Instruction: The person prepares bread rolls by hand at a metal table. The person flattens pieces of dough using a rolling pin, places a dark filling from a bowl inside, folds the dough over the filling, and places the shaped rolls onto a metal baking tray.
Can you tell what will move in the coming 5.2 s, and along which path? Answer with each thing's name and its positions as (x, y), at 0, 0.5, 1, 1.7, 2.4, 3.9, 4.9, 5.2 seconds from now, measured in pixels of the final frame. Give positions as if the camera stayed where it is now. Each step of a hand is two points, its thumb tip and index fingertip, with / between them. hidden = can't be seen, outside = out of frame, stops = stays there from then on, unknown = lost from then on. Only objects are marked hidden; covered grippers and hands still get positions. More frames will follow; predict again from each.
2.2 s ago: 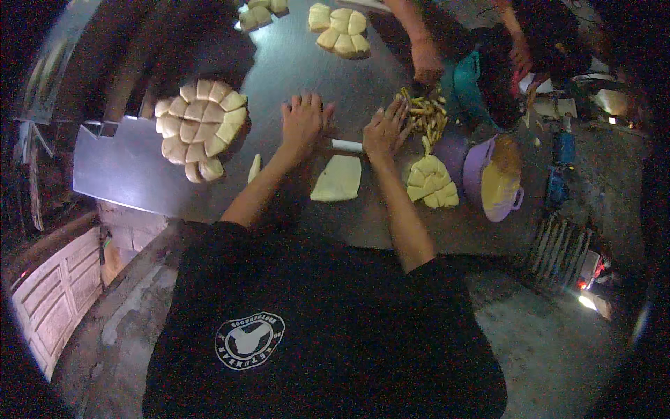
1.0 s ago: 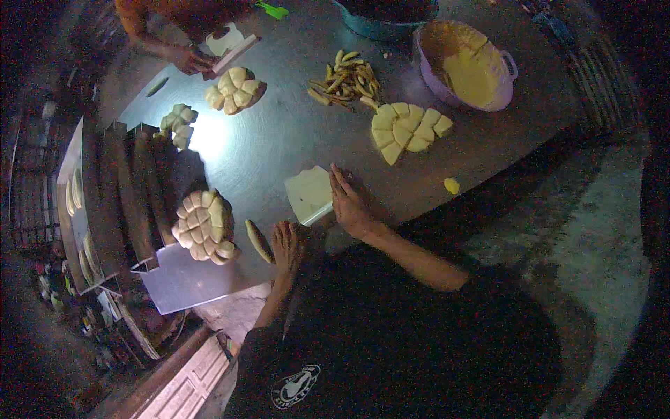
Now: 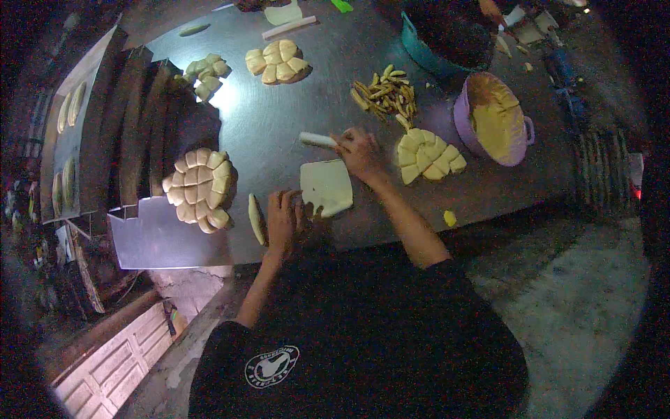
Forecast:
white rolling pin: (330, 142) (365, 131) stops
pale dough piece: (327, 188) (307, 174) (320, 169) (261, 210) (253, 218) stops
left hand: (298, 204)/(295, 193) (314, 194)/(301, 172) (321, 193)/(304, 168) (255, 222)/(250, 216) (242, 219)/(232, 211) (229, 234)/(205, 222) (239, 254)/(226, 242) (226, 237)/(203, 224)
right hand: (340, 152)/(334, 138) (317, 192)/(320, 160) (331, 182)/(332, 156) (258, 198)/(258, 199) (387, 221)/(378, 212) (253, 198)/(239, 205) (258, 216)/(245, 214) (230, 212)/(220, 211)

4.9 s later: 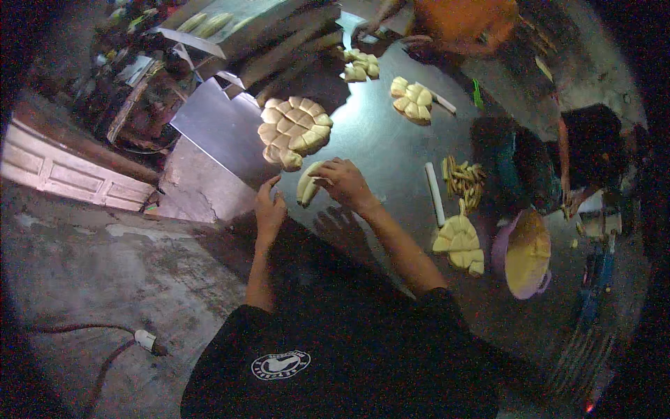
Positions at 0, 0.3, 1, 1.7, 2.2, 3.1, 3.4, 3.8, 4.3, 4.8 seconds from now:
pale dough piece: (292, 161) (289, 159) (387, 173) (480, 220) (519, 243) (509, 193) (513, 192) (517, 211) (472, 256) (469, 285)
banana strip: hidden hidden hidden hidden hidden (469, 175) (453, 185) (516, 213) (460, 264) (469, 288)
left hand: (278, 195)/(278, 178) (280, 176)/(274, 151) (369, 174)/(378, 152) (463, 326)/(492, 291) (476, 219)/(480, 208) (469, 176)/(468, 173) (452, 191)/(450, 190) (502, 207)/(504, 200) (450, 229)/(457, 258) (459, 283)/(457, 272)
right hand: (320, 182)/(313, 172) (298, 164)/(292, 156) (387, 180)/(400, 165) (484, 294)/(495, 262) (524, 246)/(527, 233) (518, 172)/(505, 180) (521, 173)/(507, 179) (531, 205)/(524, 188) (490, 263)/(483, 242) (472, 312)/(491, 285)

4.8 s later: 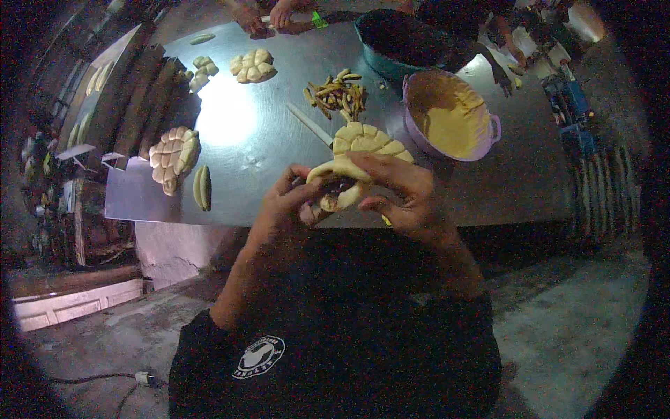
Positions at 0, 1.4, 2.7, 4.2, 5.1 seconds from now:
white rolling pin: (311, 125) (311, 125) (307, 122) (267, 146) (250, 185)
pale dough piece: (340, 180) (261, 177) stops
left hand: (317, 186)/(317, 176) (258, 178)/(248, 168) (249, 177)/(219, 174) (264, 147)/(263, 139) (248, 205)/(240, 188)
right hand: (360, 206)/(355, 163) (282, 174)/(294, 166) (314, 138)/(326, 124) (294, 125)/(303, 105) (283, 175)/(285, 154)

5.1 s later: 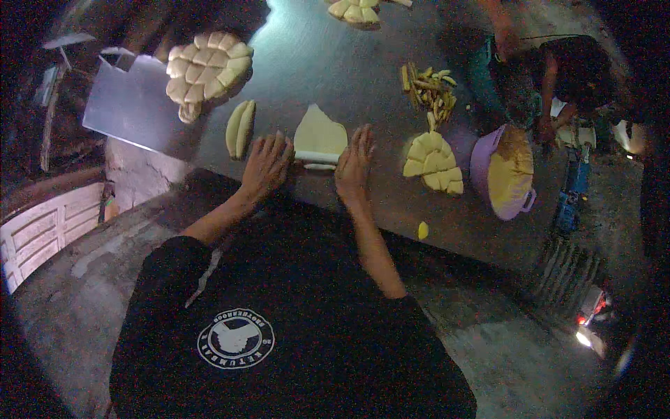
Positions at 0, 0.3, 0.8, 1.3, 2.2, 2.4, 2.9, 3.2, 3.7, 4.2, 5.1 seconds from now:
white rolling pin: (316, 157) (329, 145) (353, 113) (325, 139) (326, 131) (336, 107) (369, 100) (399, 96) stops
pale dough piece: (319, 136) (323, 146) (330, 147) (326, 137) (323, 152) (330, 147) (320, 140) (316, 133) (321, 134) (323, 112) (255, 146)
left hand: (286, 164)/(284, 141) (309, 124)/(306, 109) (334, 94)/(321, 89) (302, 117)/(293, 90) (302, 108)/(297, 93) (314, 61)/(303, 54) (293, 160)/(296, 142) (292, 166)/(299, 153) (305, 186)/(310, 161) (307, 99)/(304, 81) (230, 148)/(219, 140)
right hand: (347, 151)/(357, 129) (356, 128)/(372, 108) (387, 75)/(408, 67) (356, 118)/(375, 99) (358, 108)/(378, 92) (371, 68)/(390, 54) (359, 122)/(373, 102) (313, 176)/(317, 156) (311, 178)/(318, 150) (344, 90)/(349, 76) (238, 114)/(232, 112)

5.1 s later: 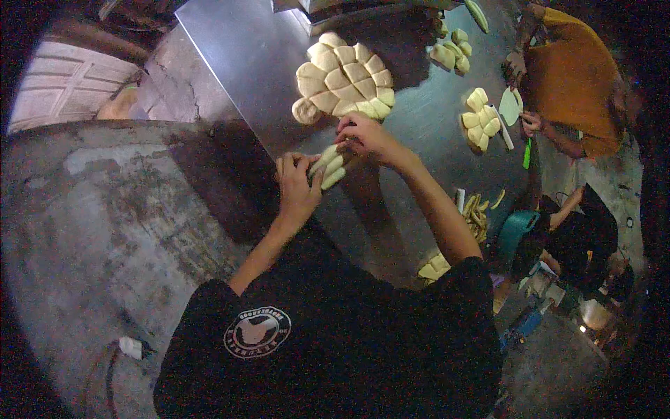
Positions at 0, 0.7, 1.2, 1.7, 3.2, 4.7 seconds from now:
tapered dough roll: (323, 160) (325, 147) (347, 123) hidden hidden hidden
pale dough piece: (331, 168) (330, 150) (355, 130) outside hidden hidden
pale dough piece: (334, 178) (338, 157) (363, 137) outside hidden hidden
pale dough piece: (306, 111) (306, 111) (306, 111) (306, 111) (306, 111) (425, 263)
left hand: (317, 167)/(312, 152) (312, 171)/(314, 152) (325, 152)/(331, 130) (310, 36)/(316, 20) (351, 214)/(355, 205) (414, 264)/(420, 247)
right hand: (342, 142)/(338, 136) (348, 136)/(353, 123) (371, 113)/(379, 105) unknown

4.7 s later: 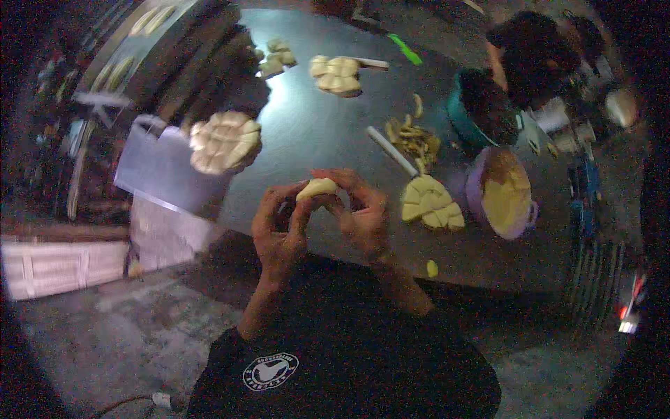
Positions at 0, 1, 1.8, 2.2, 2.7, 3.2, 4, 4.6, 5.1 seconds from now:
pale dough piece: (317, 190) (492, 127) (483, 133) (492, 198) (431, 243) (446, 237) (351, 201) (319, 207) (320, 199)
banana strip: (418, 105) (415, 109) (455, 108) (509, 198) (440, 256) (465, 243) hidden hidden hidden
left hand: (305, 197)/(304, 184) (413, 113)/(403, 106) (443, 124)/(442, 120) (477, 202)/(487, 188) (407, 214)/(419, 238) (438, 229)/(428, 226) (342, 208)/(341, 192) (310, 192)/(299, 180) (312, 186)/(294, 157)
right hand: (320, 199)/(322, 175) (493, 125)/(492, 112) (486, 124)/(478, 122) (511, 189)/(498, 170) (458, 236)/(440, 219) (469, 250)/(472, 229) (360, 212)/(357, 201) (325, 204)/(341, 202) (322, 186)/(343, 182)

